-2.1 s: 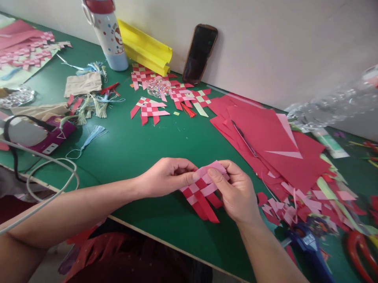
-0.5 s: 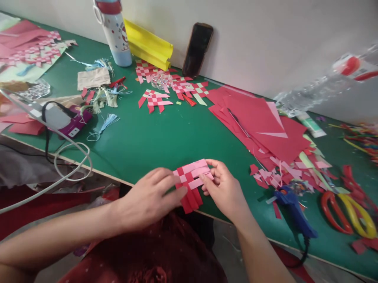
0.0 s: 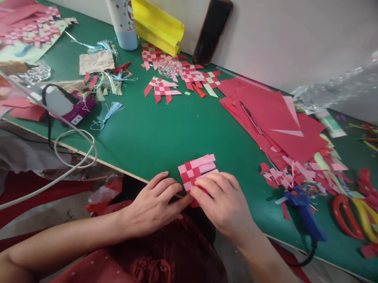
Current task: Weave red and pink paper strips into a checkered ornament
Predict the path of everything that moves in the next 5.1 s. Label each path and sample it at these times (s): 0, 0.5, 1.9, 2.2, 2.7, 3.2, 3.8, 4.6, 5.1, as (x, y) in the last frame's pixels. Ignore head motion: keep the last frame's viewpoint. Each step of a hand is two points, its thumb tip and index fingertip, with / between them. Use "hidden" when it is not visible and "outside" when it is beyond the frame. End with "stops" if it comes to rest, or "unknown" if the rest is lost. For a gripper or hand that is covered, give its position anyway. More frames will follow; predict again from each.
red and pink woven paper ornament: (196, 177) (193, 175) (201, 175) (201, 173) (201, 173) (205, 173) stops
left hand: (182, 209)/(192, 195) (180, 205)/(192, 198) (188, 179)/(189, 175) (188, 180)/(187, 179) (187, 194)/(193, 183) (201, 190)/(206, 179) (203, 191)/(208, 175) (200, 186)/(206, 172) (201, 184)/(208, 168)
right hand: (197, 192)/(191, 191) (196, 184)/(189, 182) (207, 202)/(203, 192) (207, 200)/(205, 193) (212, 199)/(211, 191) (214, 197)/(209, 190) (215, 196)/(210, 191) (217, 198)/(210, 191) (217, 197)/(211, 188)

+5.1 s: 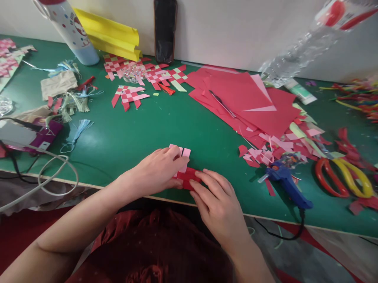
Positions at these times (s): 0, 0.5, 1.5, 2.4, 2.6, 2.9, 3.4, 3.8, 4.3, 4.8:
red and pink woven paper ornament: (184, 169) (180, 168) (180, 169) (178, 165) (177, 166) (181, 175) (184, 196) (195, 182) (190, 175) (188, 173)
left hand: (181, 181)/(185, 163) (174, 190)/(179, 181) (170, 181)/(172, 183) (174, 219)/(182, 181) (173, 215)/(181, 182) (171, 212)/(181, 192) (171, 205)/(181, 201) (188, 180)/(193, 173) (188, 184)/(189, 161) (185, 181)/(186, 160)
right hand: (196, 190)/(190, 182) (195, 189)/(190, 183) (195, 188)/(190, 182) (185, 180)/(180, 171) (188, 173)/(183, 162) (184, 200)/(184, 178) (200, 207)/(185, 198) (203, 180)/(196, 179) (199, 172)/(192, 168) (195, 179)/(195, 162)

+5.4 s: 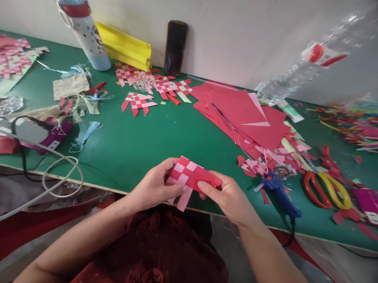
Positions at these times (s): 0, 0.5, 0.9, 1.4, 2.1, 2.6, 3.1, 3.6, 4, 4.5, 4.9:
red and pink woven paper ornament: (188, 179) (179, 193) (179, 188) (174, 183) (170, 179) stops
left hand: (189, 186)/(187, 168) (178, 185)/(181, 165) (173, 182)/(182, 168) (168, 177)/(170, 163) (160, 174)/(168, 168) (163, 173)/(168, 173) (159, 175)/(169, 175) stops
right hand: (198, 180)/(198, 185) (190, 190)/(197, 194) (185, 179)/(187, 182) (179, 166)/(179, 165) (178, 165)/(174, 161) (181, 177)/(173, 172) (182, 174)/(180, 164) (182, 173)/(181, 165) (184, 174)/(182, 170) (181, 172)/(184, 166) (186, 169)/(185, 171)

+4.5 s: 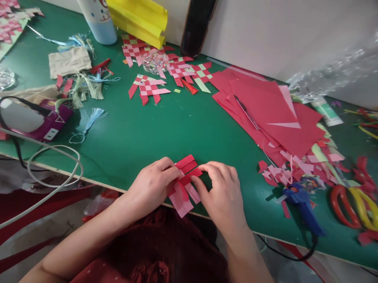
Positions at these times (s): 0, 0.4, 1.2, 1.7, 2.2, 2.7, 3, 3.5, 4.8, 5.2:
left hand: (172, 177)/(182, 179) (171, 178)/(182, 179) (172, 174)/(185, 175) (170, 176)/(181, 178) (176, 179)/(174, 187) (172, 179)/(173, 186) (172, 182)/(176, 185) (173, 180)/(181, 181) (179, 186)/(180, 187) (175, 177)/(176, 185)
right hand: (195, 175)/(199, 168) (202, 174)/(201, 176) (203, 184)/(199, 184) (192, 179)/(190, 172) (188, 180)/(185, 175) (190, 176)/(187, 173) (193, 177)/(191, 167) (200, 181)/(198, 175) (205, 181)/(204, 179) (203, 169)/(203, 169)

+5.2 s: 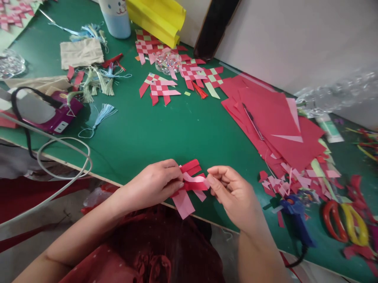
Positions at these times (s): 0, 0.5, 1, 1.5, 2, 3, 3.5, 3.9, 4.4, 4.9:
left hand: (181, 181)/(181, 188) (182, 175)/(179, 181) (184, 173)/(182, 179) (184, 173)/(181, 182) (183, 182)/(186, 180) (185, 177)/(180, 181) (185, 177)/(180, 181) (185, 177)/(180, 180) (186, 176)/(180, 181) (183, 181)/(189, 180)
right hand: (209, 176)/(208, 175) (210, 168)/(211, 166) (211, 170)/(206, 168) (198, 178)/(196, 183) (200, 173)/(202, 177) (203, 181)/(206, 175) (204, 181)/(202, 181) (203, 181)/(201, 176) (203, 182)/(202, 183) (201, 202)/(196, 202)

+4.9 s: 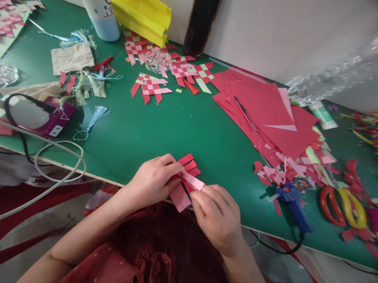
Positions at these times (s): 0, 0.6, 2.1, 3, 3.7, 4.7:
red and pink woven paper ornament: (184, 180) (183, 178) (182, 180) (181, 176) (177, 204) (205, 138)
left hand: (178, 175)/(184, 174) (172, 179)/(182, 172) (175, 190)/(184, 174) (172, 210)/(176, 183) (172, 204)/(185, 198) (217, 127)/(210, 133)
right hand: (196, 194)/(191, 194) (198, 176)/(199, 163) (200, 181)/(199, 169) (196, 168)/(189, 155) (215, 185)/(208, 171) (224, 133)/(218, 136)

